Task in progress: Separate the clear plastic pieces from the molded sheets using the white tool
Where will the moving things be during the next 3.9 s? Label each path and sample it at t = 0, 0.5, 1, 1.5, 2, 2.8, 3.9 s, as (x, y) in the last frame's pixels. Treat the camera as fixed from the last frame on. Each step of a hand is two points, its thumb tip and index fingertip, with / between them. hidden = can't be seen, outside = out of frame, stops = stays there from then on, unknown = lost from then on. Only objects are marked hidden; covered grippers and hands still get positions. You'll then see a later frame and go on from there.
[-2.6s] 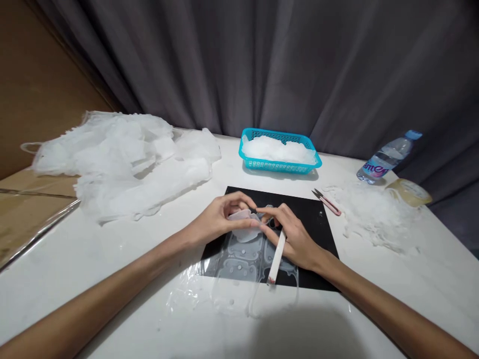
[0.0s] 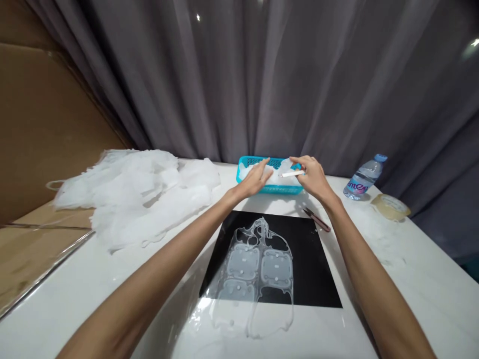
white stick tool: (293, 174) (282, 228) (291, 247) (286, 265) (280, 267) (276, 261) (275, 258)
clear plastic piece: (285, 168) (259, 228) (262, 240) (258, 245) (257, 241) (255, 239) (261, 239)
left hand: (274, 169)/(272, 160) (260, 222)/(260, 231) (252, 245)/(264, 241) (258, 253)/(266, 243) (249, 243)/(257, 237) (255, 243)/(254, 239) (253, 248)/(262, 239)
right hand: (295, 168)/(288, 163) (266, 223)/(274, 223) (274, 242)/(280, 243) (274, 246)/(278, 249) (265, 245)/(270, 241) (262, 241)/(271, 242) (263, 241)/(267, 238)

